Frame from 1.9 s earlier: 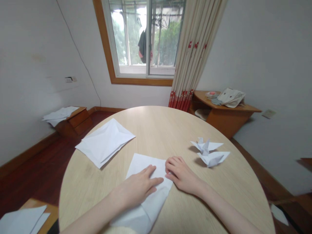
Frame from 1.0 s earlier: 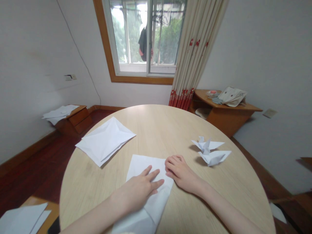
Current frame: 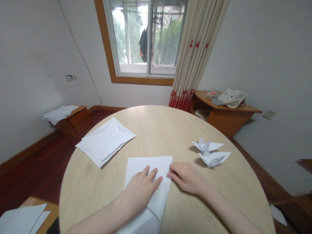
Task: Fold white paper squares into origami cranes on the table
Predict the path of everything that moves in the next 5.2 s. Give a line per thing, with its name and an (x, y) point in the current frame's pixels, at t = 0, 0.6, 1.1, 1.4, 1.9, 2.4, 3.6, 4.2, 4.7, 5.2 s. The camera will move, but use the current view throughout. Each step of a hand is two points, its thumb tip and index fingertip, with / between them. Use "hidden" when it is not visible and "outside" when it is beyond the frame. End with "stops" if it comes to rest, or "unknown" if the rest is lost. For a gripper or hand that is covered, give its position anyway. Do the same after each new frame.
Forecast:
right hand: (168, 173)/(172, 177) (172, 183)/(179, 192) (173, 182)/(178, 190) (173, 177)/(178, 186) (173, 168)/(179, 178) (174, 166)/(181, 175) (173, 161)/(178, 169) (174, 157)/(177, 164) (174, 156)/(177, 163) (171, 161)/(169, 163)

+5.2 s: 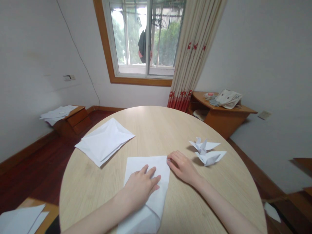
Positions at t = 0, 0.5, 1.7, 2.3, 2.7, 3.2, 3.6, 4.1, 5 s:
white paper sheet: (144, 190) (145, 190) (147, 191) (151, 185) (150, 180) (149, 178) (149, 178) (147, 175) (149, 159)
left hand: (158, 186)/(162, 178) (158, 186)/(161, 178) (157, 176)/(155, 178) (155, 180)/(155, 168) (162, 183)/(157, 164) (168, 189)/(155, 162) (170, 191)/(154, 161) (167, 182)/(152, 159) (149, 169)/(151, 156)
right hand: (169, 160)/(167, 162) (163, 173)/(161, 171) (164, 166)/(167, 173) (161, 176)/(168, 176) (162, 175)/(166, 172) (163, 176)/(162, 158) (162, 177)/(159, 158) (166, 168)/(159, 164) (169, 168)/(162, 165)

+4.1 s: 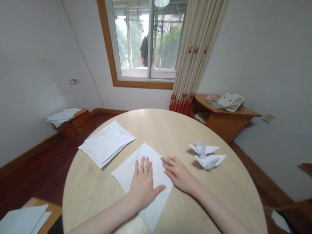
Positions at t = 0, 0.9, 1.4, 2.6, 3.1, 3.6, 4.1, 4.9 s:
white paper sheet: (147, 177) (149, 162) (150, 161) (155, 163) (157, 159) (157, 156) stops
left hand: (166, 185)/(152, 162) (149, 171)/(151, 158) (146, 168)/(150, 159) (148, 169)/(154, 161) (151, 170)/(152, 168) (155, 179)/(153, 176) (153, 171)/(151, 172) (153, 173)/(149, 171)
right hand: (165, 171)/(159, 167) (168, 171)/(161, 168) (167, 175)/(162, 176) (165, 183)/(156, 173) (162, 187)/(156, 167) (161, 187)/(156, 166) (163, 189)/(157, 169) (168, 173)/(166, 177)

